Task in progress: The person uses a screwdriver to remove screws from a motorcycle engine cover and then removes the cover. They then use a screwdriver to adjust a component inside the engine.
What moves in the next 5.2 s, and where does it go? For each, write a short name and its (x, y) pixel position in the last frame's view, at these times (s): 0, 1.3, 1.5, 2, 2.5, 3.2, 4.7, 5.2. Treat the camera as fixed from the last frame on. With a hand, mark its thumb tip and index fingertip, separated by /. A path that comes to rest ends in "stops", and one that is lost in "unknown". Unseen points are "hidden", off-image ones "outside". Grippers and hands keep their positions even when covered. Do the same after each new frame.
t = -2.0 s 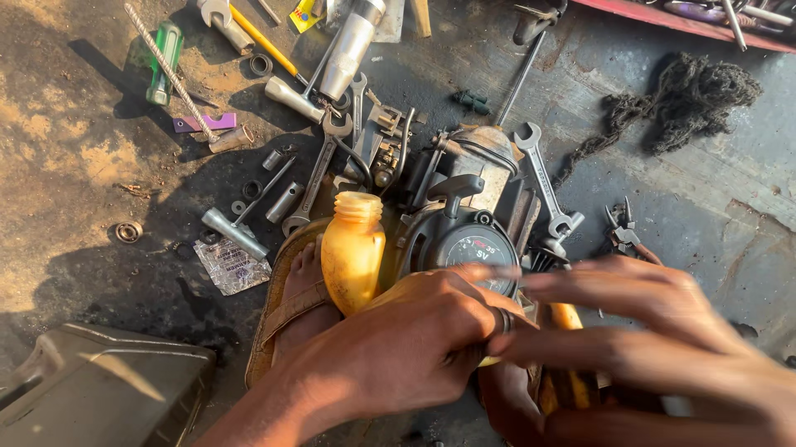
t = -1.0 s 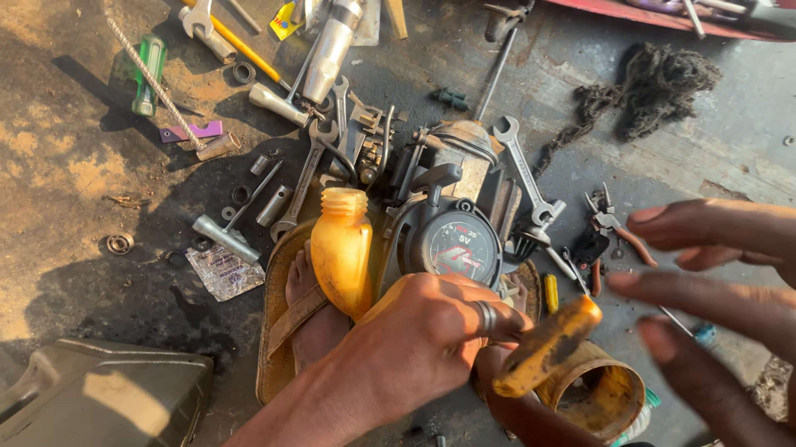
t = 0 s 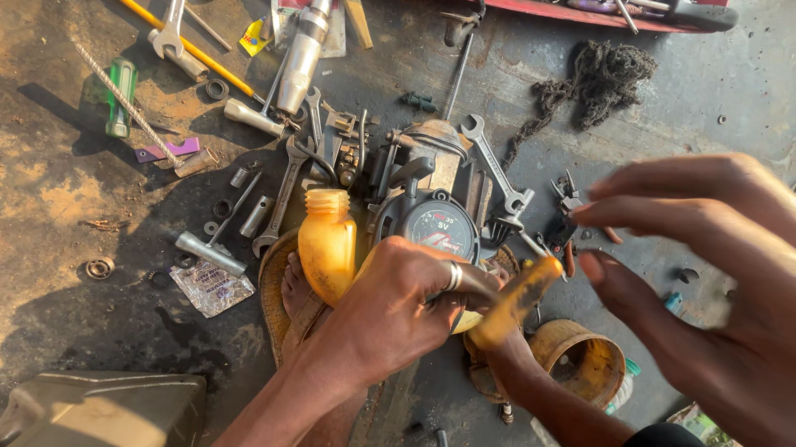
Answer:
yellow T-handle screwdriver: (515, 302) (524, 282) (513, 286) (505, 298) (521, 280) (504, 281) (518, 266) (508, 290)
left hand: (465, 307)/(502, 292) (493, 304)/(495, 260) (455, 306)/(496, 275) (495, 303)/(509, 276) (498, 298)/(482, 271) (492, 307)/(466, 282) (455, 304)/(463, 269) (447, 297)/(464, 263)
right hand: (585, 279)/(588, 228) (569, 312)/(510, 289) (574, 326)/(535, 333) (542, 337)/(505, 280) (530, 341)/(518, 229) (541, 315)/(542, 233) (509, 305)/(494, 245) (514, 319)/(515, 273)

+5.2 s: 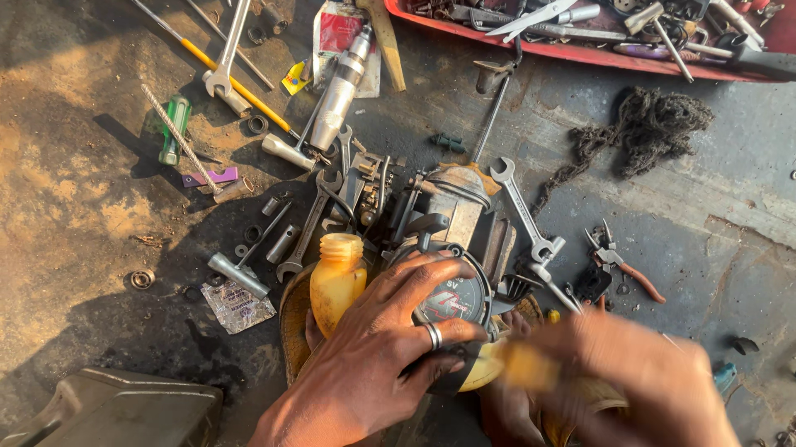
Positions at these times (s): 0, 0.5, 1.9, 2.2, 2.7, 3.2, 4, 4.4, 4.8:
yellow T-handle screwdriver: (522, 364) (644, 297) (491, 195) (466, 227) (469, 225) (464, 245) (511, 238) (500, 193) (523, 222)
left hand: (455, 367)/(474, 335) (463, 373)/(489, 286) (457, 343)/(441, 266) (468, 333)/(440, 258) (475, 332)/(430, 236) (479, 330)/(423, 224) (487, 330)/(441, 236) (494, 333)/(444, 242) (494, 245)/(502, 244)
right hand: (526, 396)/(530, 348) (629, 315)/(632, 271) (490, 228)/(489, 179) (477, 263)/(470, 215) (431, 212)/(469, 218) (443, 235)/(471, 249) (491, 271)/(490, 153) (568, 314)/(480, 275) (584, 262)/(539, 205)

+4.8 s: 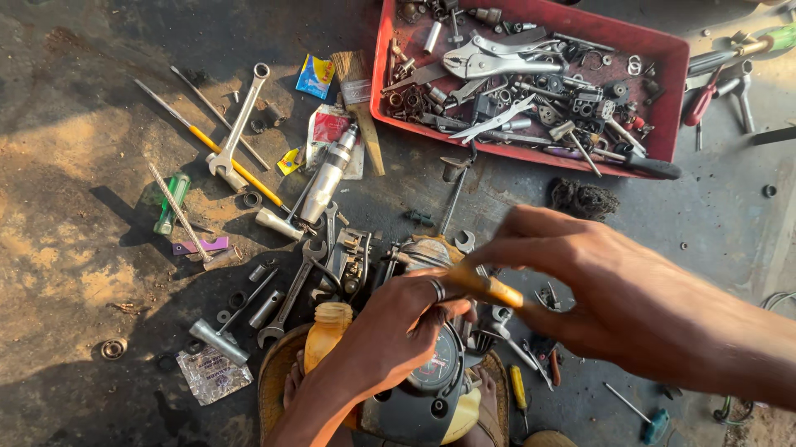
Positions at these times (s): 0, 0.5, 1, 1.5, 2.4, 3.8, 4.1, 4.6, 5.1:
yellow T-handle screwdriver: (479, 286) (481, 300) (471, 291) (471, 300) (472, 300) (474, 301) stops
left hand: (457, 305)/(464, 304) (464, 311)/(462, 295) (459, 314)/(460, 307) (446, 317)/(443, 301) (442, 317)/(453, 298) (456, 328)/(444, 294) (436, 308)/(456, 289) (440, 309)/(451, 292) (452, 312)/(462, 286)
right hand: (526, 317)/(490, 272) (477, 308)/(463, 249) (497, 318)/(476, 320) (481, 315)/(489, 261) (486, 314)/(474, 249) (467, 315)/(460, 239) (500, 329)/(465, 327) (501, 332)/(469, 322) (478, 322)/(451, 244)

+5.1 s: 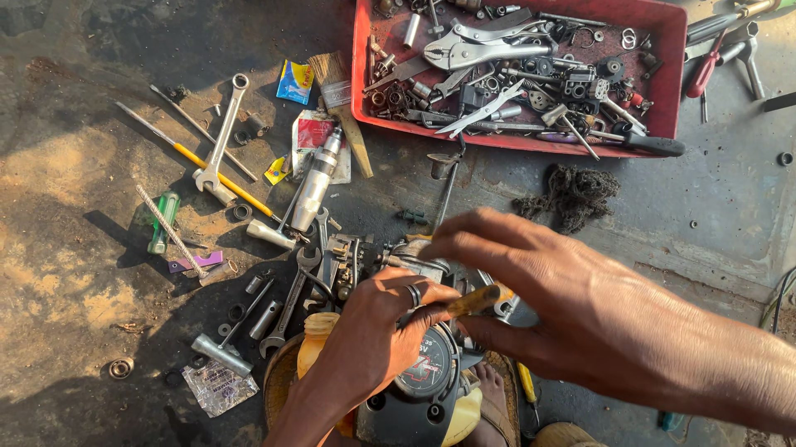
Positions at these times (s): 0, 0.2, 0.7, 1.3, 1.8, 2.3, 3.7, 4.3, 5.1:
yellow T-handle screwdriver: (468, 302) (447, 293) (454, 320) (487, 344) (430, 371) (426, 367) (373, 431) (389, 421) (439, 414)
left hand: (446, 317)/(454, 289) (456, 328)/(447, 285) (451, 373)/(427, 316) (430, 329)/(433, 307) (407, 329)/(407, 291) (381, 429)/(349, 345) (397, 419)/(381, 319) (389, 418)/(409, 389) (413, 426)/(400, 406)
right hand: (463, 332)/(433, 251) (464, 328)/(432, 281) (438, 334)/(417, 307) (477, 378)/(467, 325) (434, 407)/(412, 364) (436, 401)/(418, 348) outside/(362, 405) outside/(355, 402) (459, 374)/(456, 308)

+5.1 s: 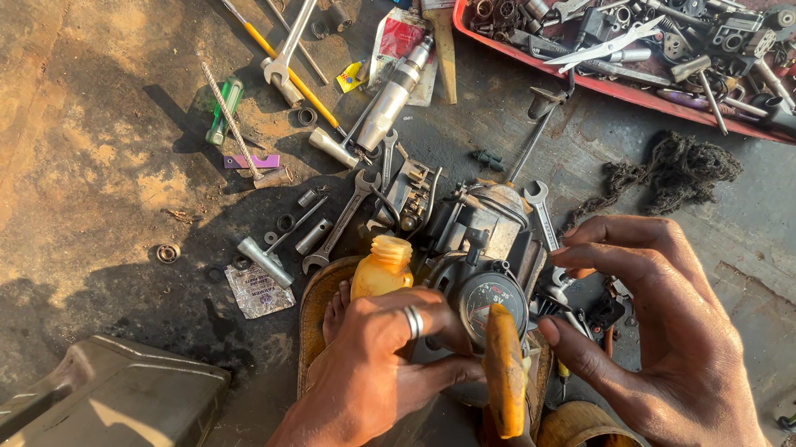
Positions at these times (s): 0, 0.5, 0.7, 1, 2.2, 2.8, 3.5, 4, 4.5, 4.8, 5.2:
yellow T-handle screwdriver: (502, 369) (497, 374) (488, 351) (490, 365) (490, 374) (491, 348) (479, 387) (475, 358) (482, 363) (488, 375) (486, 369)
left hand: (471, 375)/(459, 352) (466, 377)/(470, 334) (459, 371)/(481, 332) (432, 357)/(441, 344) (446, 362)/(461, 312) (446, 370)/(459, 347) (464, 368)/(463, 328) (447, 357)/(455, 325) (465, 365)/(454, 321) (463, 356)/(457, 331) (445, 361)/(456, 337)
right hand: (542, 334)/(558, 262) (552, 321)/(567, 257) (555, 320)/(569, 254) (551, 320)/(566, 261) (521, 408)/(512, 328) (544, 355)/(544, 330) (553, 337)/(556, 312) (552, 339)/(552, 314) (525, 371)/(542, 267) (496, 414)/(505, 257) (474, 403)/(496, 258)

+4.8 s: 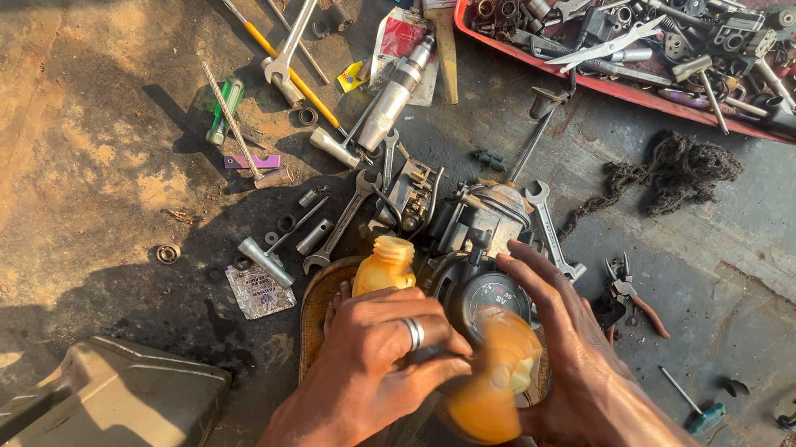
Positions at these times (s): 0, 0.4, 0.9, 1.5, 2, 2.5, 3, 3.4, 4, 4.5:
yellow T-handle screwdriver: (491, 377) (488, 371) (485, 365) (474, 375) (486, 362) (481, 368) (451, 343) (432, 314) (394, 318) (388, 300)
black engine cover with pull starter: (485, 317) (483, 323) (474, 322) (476, 319) (479, 316) (480, 320) (480, 325) (492, 327) (688, 252) (681, 263)
left hand: (466, 359)/(460, 333) (448, 364)/(458, 339) (450, 357)/(470, 339) (450, 369)/(460, 349) (458, 360)/(466, 340) (435, 359)/(466, 345) (414, 344)/(445, 326) (443, 336)/(454, 325) (426, 340)/(432, 314) (419, 325)/(421, 301)
right hand: (498, 416)/(507, 259) (476, 405)/(498, 259) (457, 408)/(477, 256) (456, 396)/(470, 267) (459, 393)/(472, 272) (465, 404)/(474, 276) (467, 407)/(484, 274) (476, 408)/(531, 251) (612, 282)/(751, 220) (622, 262)/(733, 229)

